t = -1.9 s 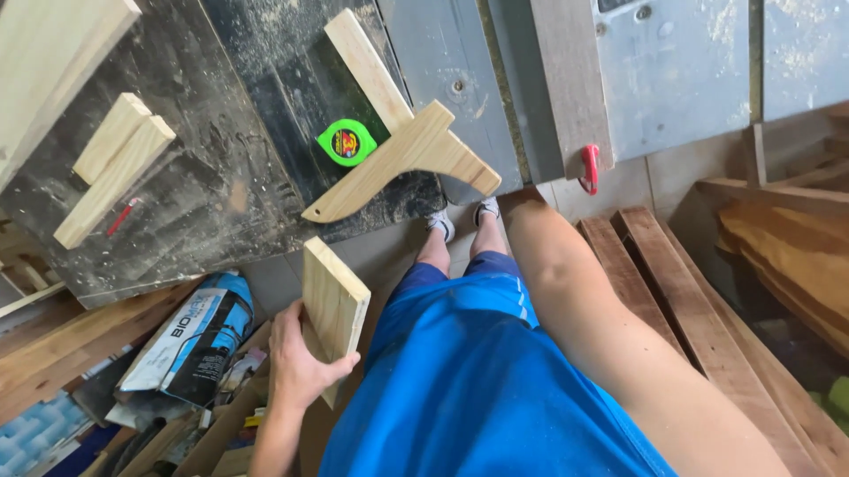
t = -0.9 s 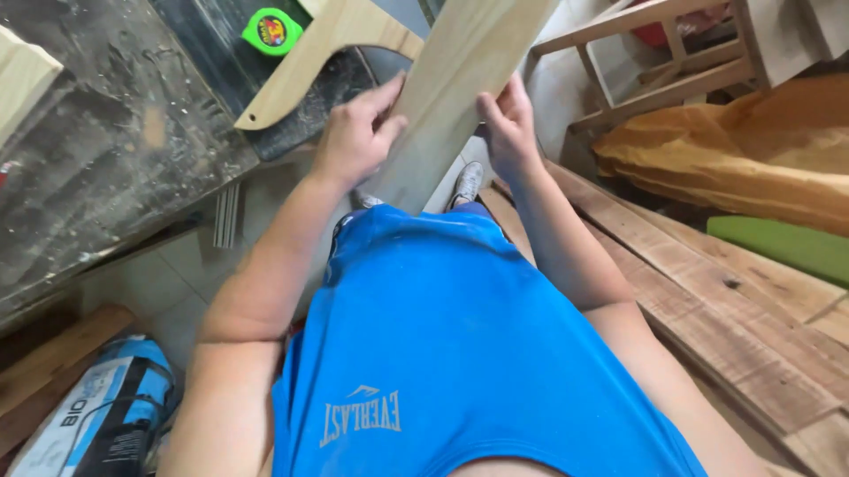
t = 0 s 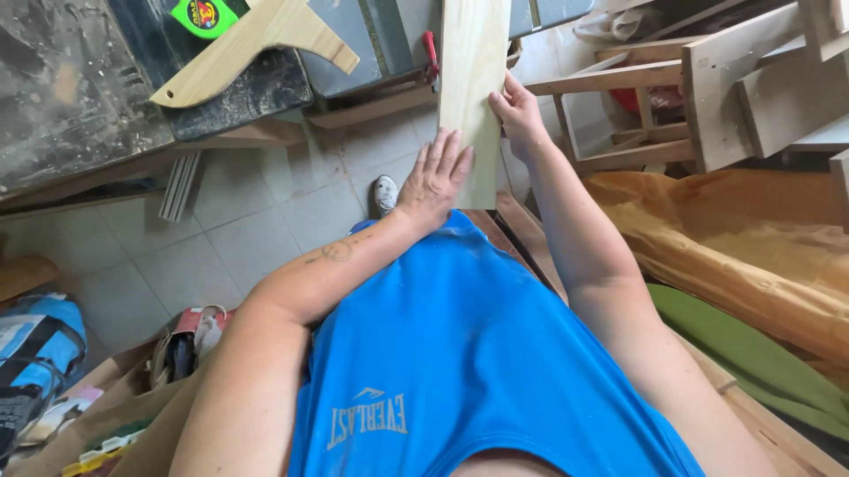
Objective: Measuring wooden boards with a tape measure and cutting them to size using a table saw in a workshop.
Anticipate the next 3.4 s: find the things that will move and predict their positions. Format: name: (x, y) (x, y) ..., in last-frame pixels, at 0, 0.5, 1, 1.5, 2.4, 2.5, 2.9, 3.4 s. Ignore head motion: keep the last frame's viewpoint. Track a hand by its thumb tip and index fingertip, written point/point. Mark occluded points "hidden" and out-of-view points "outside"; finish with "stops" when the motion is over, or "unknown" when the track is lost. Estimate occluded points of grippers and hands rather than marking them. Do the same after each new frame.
wide pale wooden board: (474, 73) (476, 36) (479, 13) outside outside outside outside outside
left hand: (453, 202)/(472, 150) (490, 190)/(490, 120) (500, 137)/(498, 82) (480, 132)/(486, 72) (480, 116)/(480, 49) (479, 113)/(480, 47) (479, 101)/(478, 31) (489, 102)/(464, 34)
right hand: (489, 88)/(489, 62) (500, 69)/(513, 23) (504, 40)/outside (526, 140)/(501, 50) (517, 123)/(495, 26) (516, 123)/(495, 23) (519, 113)/(496, 10) (519, 100)/outside

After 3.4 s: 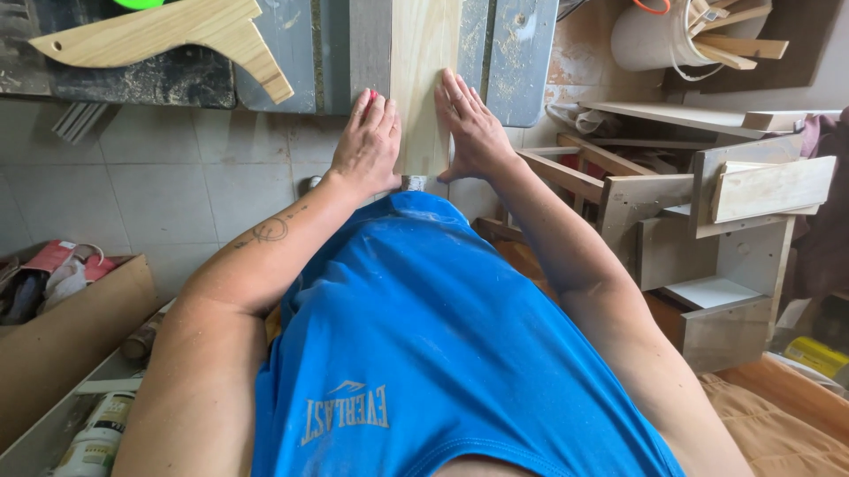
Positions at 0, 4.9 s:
wide pale wooden board: (424, 50) outside
left hand: (406, 178)/(399, 109) outside

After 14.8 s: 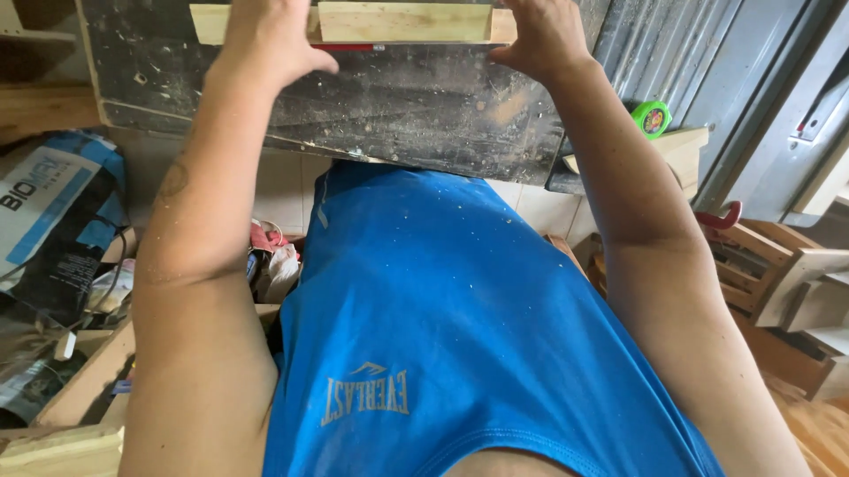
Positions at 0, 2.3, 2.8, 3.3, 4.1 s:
long pale wooden strip: (313, 25) hidden (526, 9) (506, 3) (506, 3)
short pale wooden strip: (405, 20) hidden (430, 13) (423, 50) (446, 25)
short pale wooden strip: (405, 38) hidden (428, 33) (415, 91) (441, 56)

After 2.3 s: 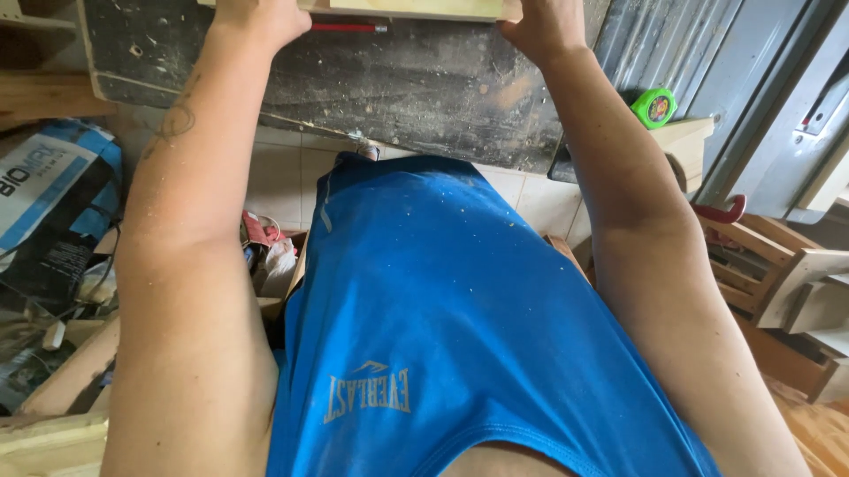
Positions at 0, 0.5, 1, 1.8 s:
short pale wooden strip: hidden outside (423, 33) (446, 10)
short pale wooden strip: hidden (427, 20) (414, 76) (440, 41)

